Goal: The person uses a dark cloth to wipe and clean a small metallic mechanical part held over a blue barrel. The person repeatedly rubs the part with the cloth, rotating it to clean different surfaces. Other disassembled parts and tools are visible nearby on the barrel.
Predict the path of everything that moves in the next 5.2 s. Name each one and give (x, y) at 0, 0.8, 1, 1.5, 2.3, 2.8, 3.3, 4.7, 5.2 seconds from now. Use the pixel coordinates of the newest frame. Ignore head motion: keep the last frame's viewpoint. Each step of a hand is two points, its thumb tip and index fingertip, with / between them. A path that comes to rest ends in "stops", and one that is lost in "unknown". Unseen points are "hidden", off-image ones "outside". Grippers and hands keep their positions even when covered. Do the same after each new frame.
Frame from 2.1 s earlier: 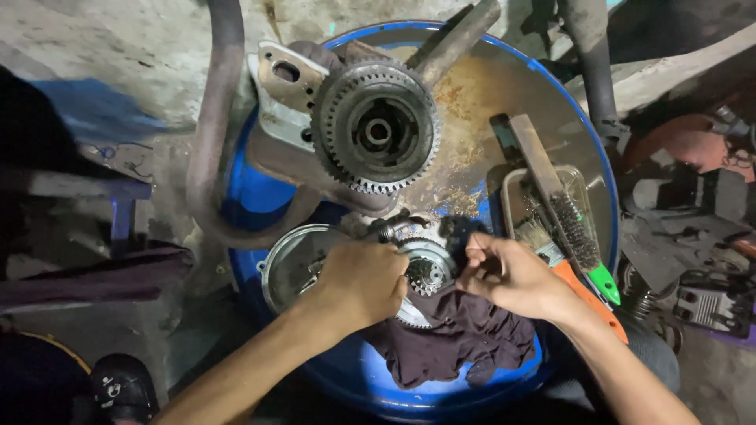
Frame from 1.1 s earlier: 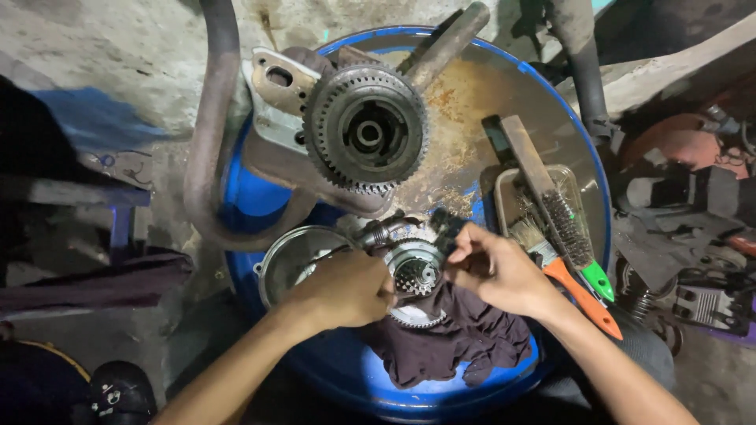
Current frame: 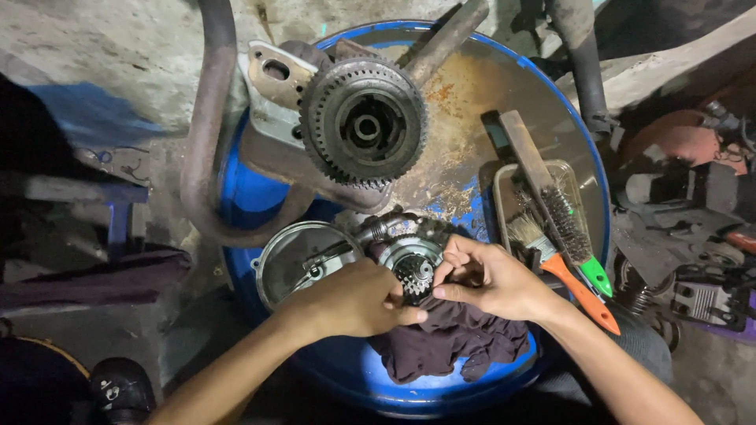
left hand: (420, 312)/(383, 327) (408, 307)/(387, 325) (407, 301)/(391, 320) (394, 290)/(381, 312) (379, 292)/(371, 298) (388, 299)/(381, 304) (378, 293)/(367, 290) (393, 273)/(383, 278) (379, 274)/(371, 280)
right hand: (434, 293)/(456, 277) (439, 296)/(466, 278) (444, 281)/(466, 274) (442, 279)/(467, 272) (441, 285)/(461, 279) (453, 286)/(469, 278) (438, 294)/(456, 290) (434, 290)/(447, 305) (431, 289)/(434, 298)

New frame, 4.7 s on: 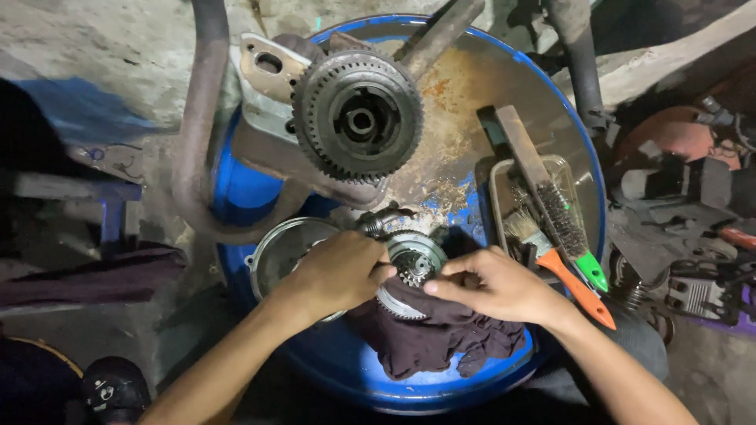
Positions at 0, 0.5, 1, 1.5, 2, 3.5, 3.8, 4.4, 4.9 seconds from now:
left hand: (389, 269)/(379, 274) (375, 270)/(367, 276) (399, 292)/(384, 306) (424, 293)/(403, 253) (424, 289)/(410, 264) (408, 302)/(408, 261) (417, 297)/(417, 258) (408, 289)/(417, 258) (407, 286)/(414, 258)
right hand: (431, 286)/(443, 301) (427, 285)/(430, 294) (440, 265)/(443, 267) (428, 263)/(434, 252) (440, 269)/(437, 252) (458, 251)/(453, 249) (442, 278)/(428, 276) (433, 284)/(431, 285) (438, 285)/(434, 286)

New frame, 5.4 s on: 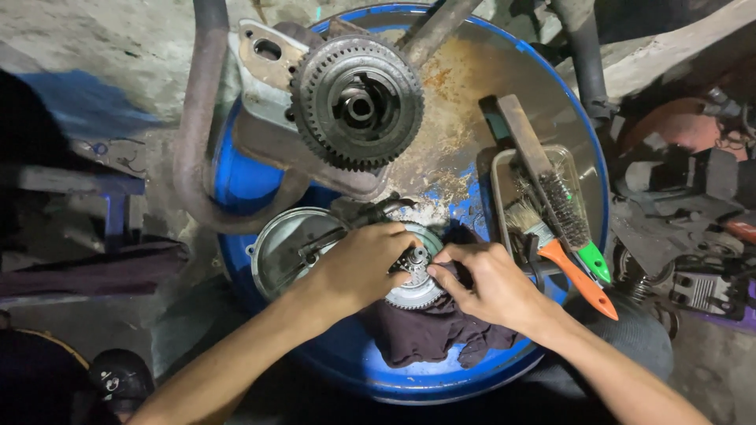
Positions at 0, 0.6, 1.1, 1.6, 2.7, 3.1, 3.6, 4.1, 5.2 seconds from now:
small silver gear assembly with shaft: (412, 266) (412, 267) (413, 266) (413, 266) (412, 270) (408, 269) (406, 270) (406, 274) (425, 288)
dark purple cloth: (442, 321) (441, 323) (441, 321) (439, 321) (439, 325) (436, 323) (434, 326) (433, 328) (445, 336)
left hand: (410, 273)/(416, 243) (411, 273)/(415, 245) (403, 282)/(411, 251) (405, 279)/(411, 250) (424, 259)/(429, 246) (427, 254)/(431, 242) (430, 261)/(423, 242) (433, 265)/(423, 255) (442, 300)/(433, 273)
right hand: (431, 265)/(433, 272) (438, 281)/(440, 283) (432, 283)/(437, 285) (430, 279)/(433, 277) (432, 255)/(428, 257) (431, 257)/(433, 253) (428, 260)/(427, 256) (422, 270)/(421, 255) (435, 269)/(429, 261)

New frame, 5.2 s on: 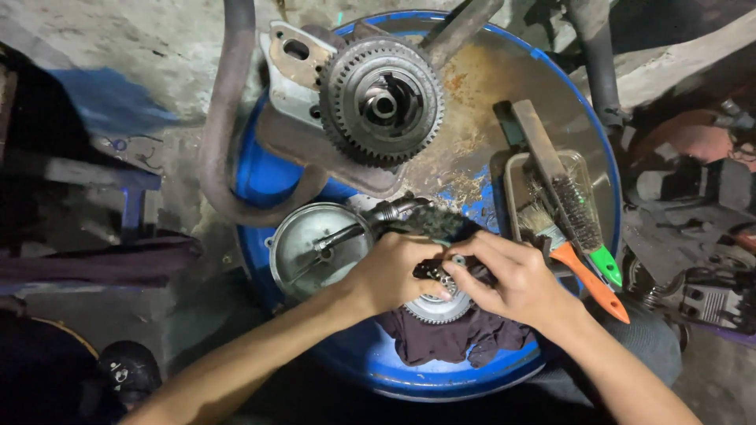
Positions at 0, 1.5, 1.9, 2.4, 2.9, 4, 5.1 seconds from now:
left hand: (456, 295)/(447, 269) (459, 239)/(465, 235) (456, 251)/(459, 238) (454, 280)/(448, 257) (446, 293)/(449, 253) (410, 328)/(443, 249) (432, 326)/(427, 257)
right hand: (451, 263)/(446, 256) (461, 258)/(466, 244) (462, 249)/(471, 239) (455, 263)/(452, 261) (465, 271)/(462, 269) (466, 285)/(472, 269) (465, 296)/(465, 286)

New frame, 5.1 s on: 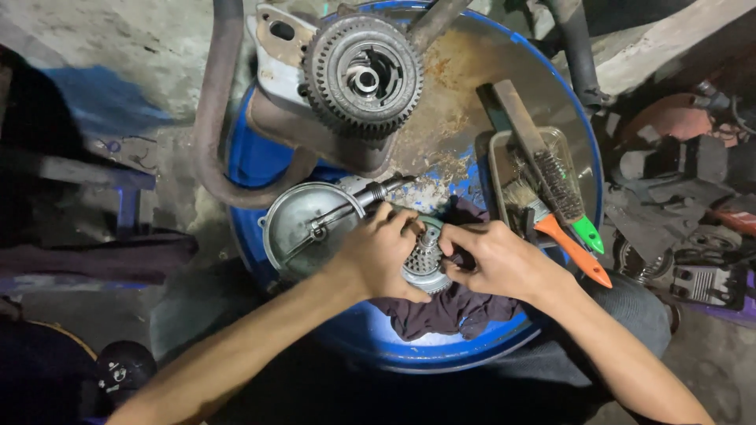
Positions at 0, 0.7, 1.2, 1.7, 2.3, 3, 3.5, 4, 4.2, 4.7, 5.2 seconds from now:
left hand: (422, 298)/(415, 232) (421, 302)/(419, 226) (423, 313)/(415, 225) (432, 284)/(410, 229) (438, 295)/(407, 230) (430, 284)/(405, 235) (431, 301)/(407, 232) (417, 303)/(414, 223) (422, 301)/(410, 229) (445, 253)/(437, 223) (451, 244)/(440, 231)
right hand: (452, 265)/(452, 254) (451, 266)/(454, 256) (445, 268)/(463, 252) (429, 288)/(455, 268) (437, 276)/(464, 261) (428, 286)/(457, 268) (433, 273)/(466, 259) (442, 269)/(473, 257) (440, 272)/(468, 258) (444, 268)/(474, 249) (448, 270)/(469, 255)

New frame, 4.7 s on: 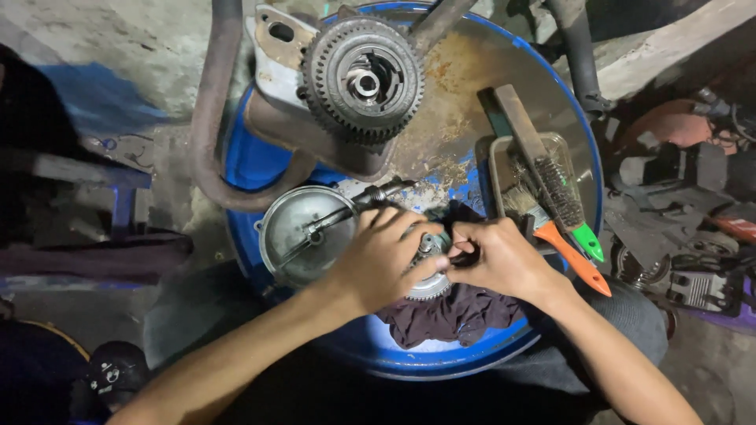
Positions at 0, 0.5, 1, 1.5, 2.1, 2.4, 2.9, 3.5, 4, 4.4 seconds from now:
left hand: (444, 261)/(437, 229) (450, 252)/(439, 237) (446, 237)/(441, 240) (431, 241)/(435, 238) (429, 247)/(436, 235) stops
right hand: (443, 275)/(474, 256) (447, 277)/(468, 262) (443, 259)/(453, 243) (445, 244)/(441, 244) (450, 258)/(455, 247) (446, 265)/(457, 247) (446, 273)/(453, 244) (448, 251)/(448, 249) (450, 246)/(452, 247) (458, 252)/(457, 249)

